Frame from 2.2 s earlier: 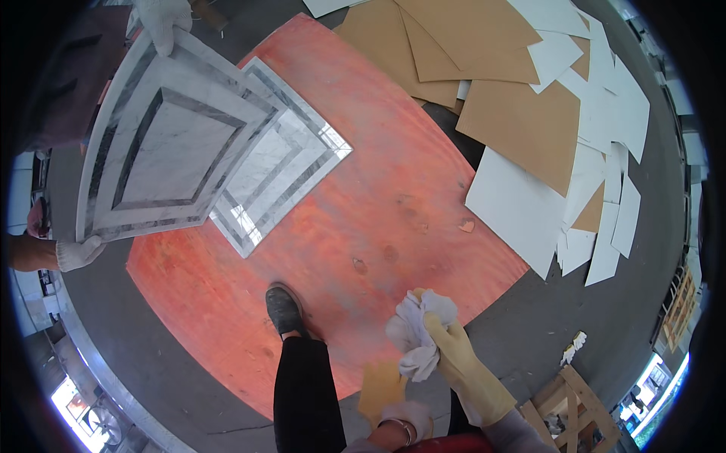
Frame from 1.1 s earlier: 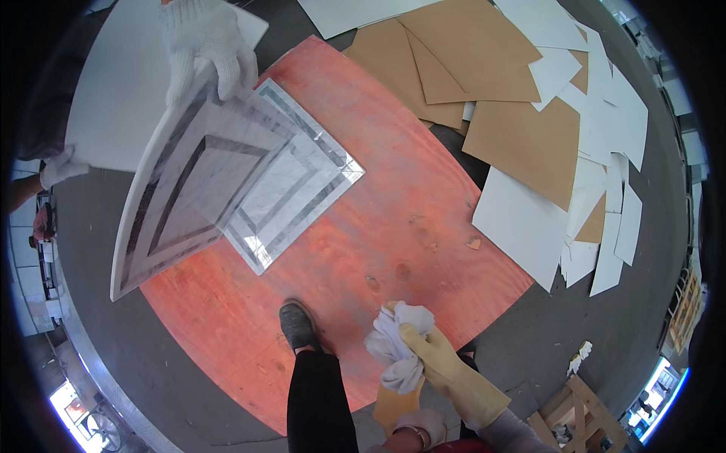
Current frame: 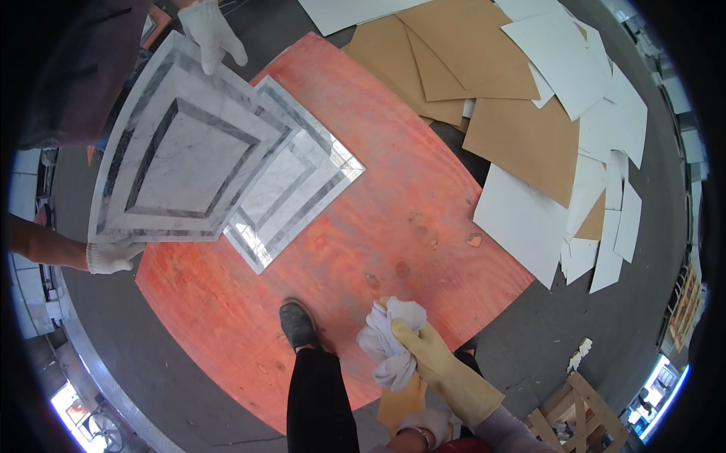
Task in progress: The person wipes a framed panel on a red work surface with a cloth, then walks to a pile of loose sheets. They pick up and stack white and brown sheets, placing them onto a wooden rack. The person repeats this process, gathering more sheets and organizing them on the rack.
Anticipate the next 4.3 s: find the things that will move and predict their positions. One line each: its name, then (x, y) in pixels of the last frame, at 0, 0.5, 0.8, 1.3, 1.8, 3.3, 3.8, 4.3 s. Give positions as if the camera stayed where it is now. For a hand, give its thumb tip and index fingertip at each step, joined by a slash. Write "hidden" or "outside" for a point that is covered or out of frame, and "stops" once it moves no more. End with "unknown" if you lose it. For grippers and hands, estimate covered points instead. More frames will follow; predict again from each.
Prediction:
white cloth: (389, 341) (378, 333) (362, 319) (326, 153) (261, 242) (202, 196) (219, 177) (204, 169)
yellow rubber glove: (400, 407) (401, 401) (392, 395) (382, 399) (333, 395) (286, 367) (273, 362) (275, 356)
left hand: (445, 421)/(441, 421) (449, 419)/(443, 415) (447, 418)/(440, 416) (431, 432)/(427, 429) (401, 438)/(400, 434) (315, 415)/(317, 417) (302, 408)/(303, 410) (297, 404)/(292, 411)
right hand: (399, 325)/(388, 310) (389, 320)/(378, 305) (373, 300)/(360, 293) (330, 170)/(328, 148) (246, 264)/(245, 247) (207, 212)/(196, 204) (220, 177)/(210, 164) (205, 183)/(197, 166)

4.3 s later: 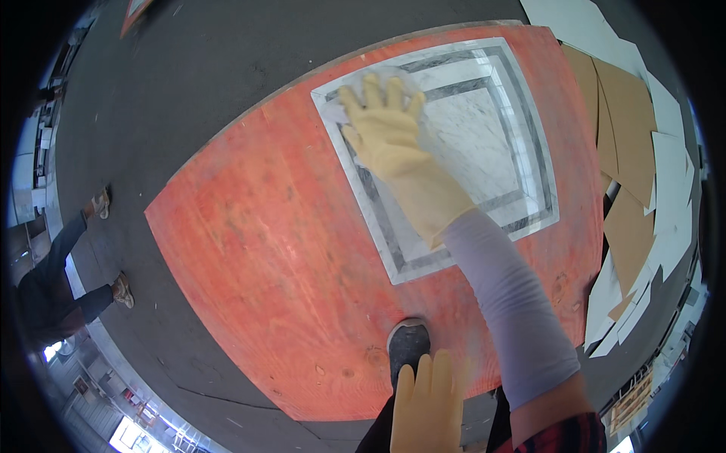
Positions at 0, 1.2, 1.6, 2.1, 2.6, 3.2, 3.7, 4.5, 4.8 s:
white cloth: (365, 100) (498, 174) (441, 79) (463, 121) (394, 207) (538, 205) (429, 200) (486, 63) (428, 54)
yellow rubber glove: (428, 405) (422, 400) (414, 413) (464, 418) (463, 423) (486, 425) (464, 420) (417, 391) (415, 390)
left hand: outside outside outside outside outside outside outside (478, 367)/(465, 371) (468, 422)/(457, 425)
right hand: (355, 122)/(353, 88) (487, 193)/(499, 157) (431, 90)/(443, 58) (456, 137)/(456, 101) (385, 240)/(371, 219) (538, 193)/(535, 189) (409, 236)/(402, 213) (485, 62)/(489, 34) (429, 67)/(432, 34)

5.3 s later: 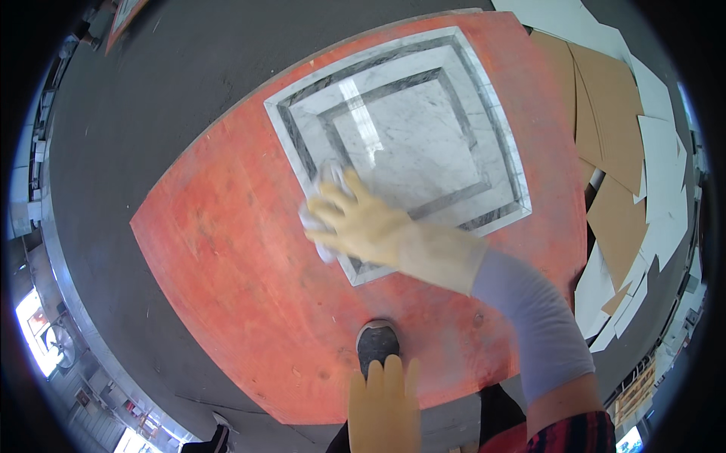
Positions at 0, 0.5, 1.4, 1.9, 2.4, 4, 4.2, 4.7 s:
white cloth: (324, 210) (379, 87) (483, 129) (457, 222) (319, 93) (545, 349) (561, 438) outside
yellow rubber glove: (383, 409) (387, 411) (432, 415) (422, 433) (376, 404) (448, 407) (430, 367) (451, 394)
left hand: (428, 429)/(419, 426) (441, 431)/(434, 422) (457, 421)/(456, 401) (449, 433)/(450, 411) (407, 417)/(401, 386) (460, 424)/(467, 396) (437, 400)/(427, 388) (496, 404)/(489, 394)
right hand: (344, 237)/(319, 232) (371, 99)/(371, 72) (470, 148)/(472, 112) (443, 235)/(447, 205) (324, 107)/(313, 88) (550, 357)/(554, 334) (574, 424)/(577, 413) outside

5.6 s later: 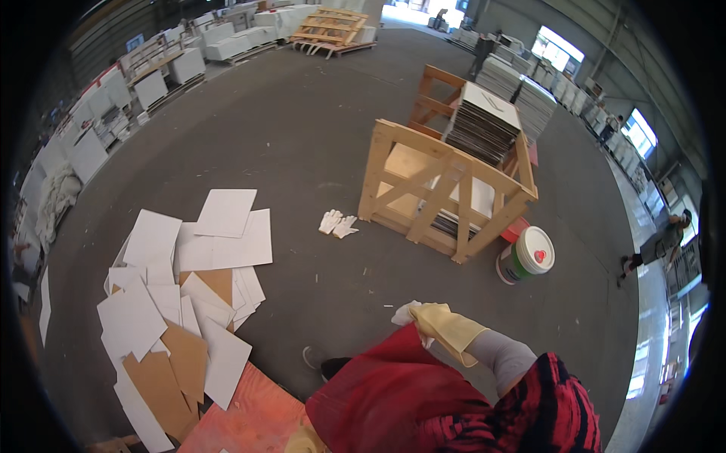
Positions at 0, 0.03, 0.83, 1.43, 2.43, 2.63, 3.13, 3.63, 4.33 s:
white cloth: (411, 318) (410, 319) (503, 307) (514, 310) (539, 254) stops
yellow rubber glove: (304, 442) (311, 443) (378, 315) (494, 224) (535, 259) (513, 255) (497, 253) (476, 250) (543, 244)
yellow rubber glove: hidden hidden hidden hidden hidden hidden (546, 266) (511, 236) (552, 233)
left hand: (287, 421)/(282, 418) (288, 419)/(283, 416) (368, 311)/(360, 311) (496, 219)/(490, 227) (533, 255)/(532, 257) (517, 263)/(518, 264) (510, 259)/(506, 261) (495, 247)/(485, 249) (545, 237)/(539, 234)
right hand: (414, 323)/(411, 316) (417, 323)/(415, 316) (517, 297)/(517, 298) (525, 295)/(523, 297) (544, 251)/(545, 248) (533, 250)/(526, 250) (543, 234)/(533, 234) (561, 261)/(553, 256) (539, 249)/(536, 246)

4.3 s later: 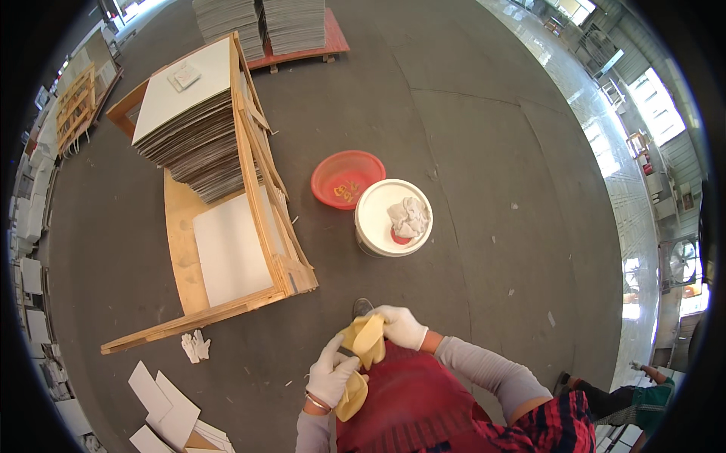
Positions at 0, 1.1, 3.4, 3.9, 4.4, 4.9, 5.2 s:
yellow rubber glove: (352, 393) (373, 275) hidden hidden hidden hidden hidden
yellow rubber glove: (368, 339) (372, 197) hidden hidden hidden hidden hidden
left hand: (355, 360)/(347, 338) (380, 306)/(381, 298) unknown
right hand: (374, 322)/(367, 316) (380, 278)/(360, 284) (250, 369)/(249, 361) (189, 366)/(191, 358) (130, 366)/(131, 359) (123, 364)/(123, 356) (140, 362)/(135, 355)

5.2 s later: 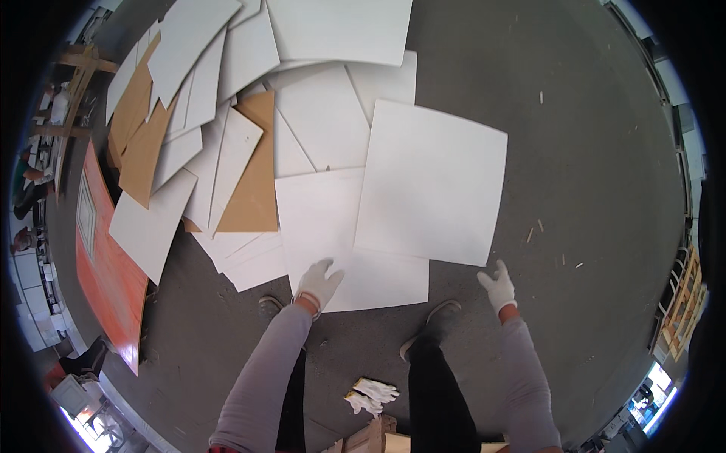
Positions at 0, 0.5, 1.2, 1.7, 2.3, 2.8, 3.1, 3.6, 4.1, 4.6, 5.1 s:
white sheet: (431, 183) (417, 196) (365, 251) (403, 248) (348, 233) (305, 211) (305, 211) (317, 302) (321, 303) (317, 302) hidden
white sheet: (335, 238) (335, 238) (358, 174) (415, 176) (335, 138) (346, 149) (346, 149) hidden hidden hidden hidden
brown and white sheet: (254, 181) (254, 181) (254, 181) (252, 170) (185, 166) (150, 240) (161, 266) (275, 205) (273, 205) (255, 213) (281, 246)
left hand: (343, 271)/(330, 260) (363, 242)/(348, 235) (307, 278)/(291, 275) (273, 209)/(253, 186) (166, 251)/(165, 222) (94, 331)/(82, 309) (110, 345)/(109, 332) (235, 295)/(233, 288) (199, 251)/(189, 257) (195, 257)/(213, 252) (226, 291)/(225, 288)
right hand: (483, 275)/(504, 260) (477, 228)/(499, 227) (420, 261)/(447, 246) (461, 284)/(464, 269) (418, 234)/(420, 219) (397, 152)/(424, 139) (402, 142)/(434, 143) (377, 220)/(379, 220) (348, 189)/(363, 176) (318, 221)/(338, 201) (351, 250)/(358, 234)

